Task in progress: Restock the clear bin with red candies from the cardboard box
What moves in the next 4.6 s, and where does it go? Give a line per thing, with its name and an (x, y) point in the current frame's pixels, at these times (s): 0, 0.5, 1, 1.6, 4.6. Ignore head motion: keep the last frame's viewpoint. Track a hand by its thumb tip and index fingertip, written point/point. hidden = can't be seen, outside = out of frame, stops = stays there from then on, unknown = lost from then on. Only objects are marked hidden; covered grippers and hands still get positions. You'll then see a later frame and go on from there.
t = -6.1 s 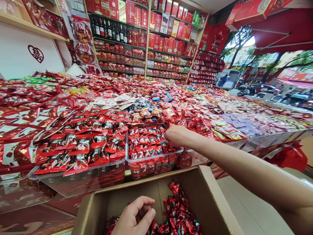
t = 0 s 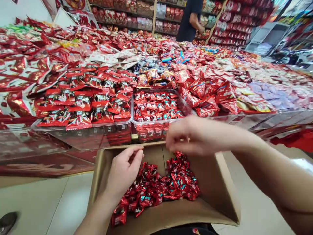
left hand: (142, 152)/(144, 149) (136, 149)/(138, 145) (150, 158)/(153, 156) (149, 156)/(150, 155) (144, 153)/(144, 152)
right hand: (172, 144)/(168, 148) (147, 172)/(144, 166) (152, 166)/(147, 164) (157, 158)/(153, 156) (144, 183)/(141, 183)

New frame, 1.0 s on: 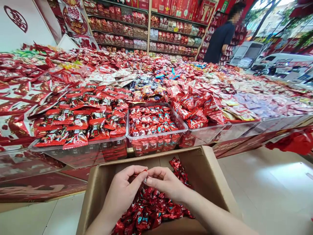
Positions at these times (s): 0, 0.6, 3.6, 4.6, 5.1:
red wrapped candy: hidden hidden hidden (146, 175) (156, 168)
left hand: (147, 173)/(149, 170) (145, 171)/(146, 169) (140, 168)/(140, 167) (151, 173)/(154, 179) (149, 173)/(153, 168)
right hand: (148, 182)/(143, 179) (153, 173)/(149, 171) (142, 200)/(138, 201) (152, 183)/(153, 179) (156, 173)/(159, 167)

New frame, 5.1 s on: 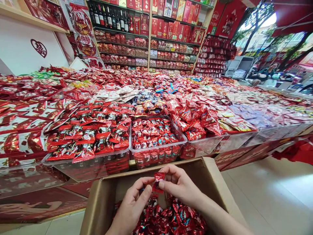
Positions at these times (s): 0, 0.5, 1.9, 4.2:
red wrapped candy: (158, 181) (155, 178) (151, 181) hidden
left hand: (153, 186)/(156, 181) (150, 187)/(151, 195) (153, 190)/(158, 189) (145, 184)/(151, 184)
right hand: (159, 185)/(161, 180) (159, 172)/(160, 170) (155, 168)/(157, 175) (136, 134)/(135, 136)

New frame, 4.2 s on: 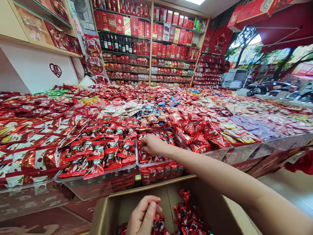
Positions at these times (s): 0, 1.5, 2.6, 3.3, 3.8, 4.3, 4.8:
left hand: (154, 201)/(159, 201) (165, 210)/(167, 199) unknown
right hand: (143, 148)/(141, 149) (178, 221)/(164, 214) (165, 131)/(164, 133) (167, 134)/(162, 135) outside outside (173, 220)/(171, 210)

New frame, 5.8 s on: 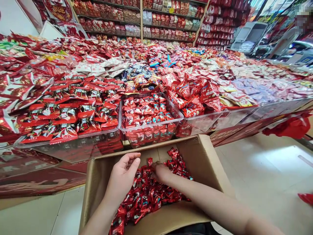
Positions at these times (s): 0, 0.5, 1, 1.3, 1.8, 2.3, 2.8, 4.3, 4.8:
red wrapped candy: hidden hidden (146, 166) (147, 165) (150, 162) (150, 161) (148, 158) hidden hidden
left hand: (140, 159)/(141, 155) (143, 163)/(144, 158) (145, 161)/(145, 163) (145, 161)/(144, 163) (147, 161)/(146, 164) (147, 162)/(146, 163) (148, 165)/(148, 169) (145, 168)/(148, 173) unknown

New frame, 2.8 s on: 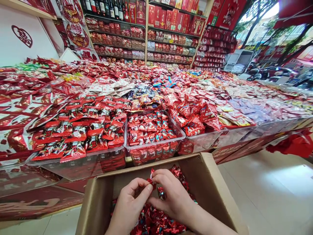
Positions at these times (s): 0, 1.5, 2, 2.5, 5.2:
right hand: (153, 198)/(151, 184) (149, 136)/(148, 140) (145, 144)/(145, 144) (146, 144)/(145, 144) unknown

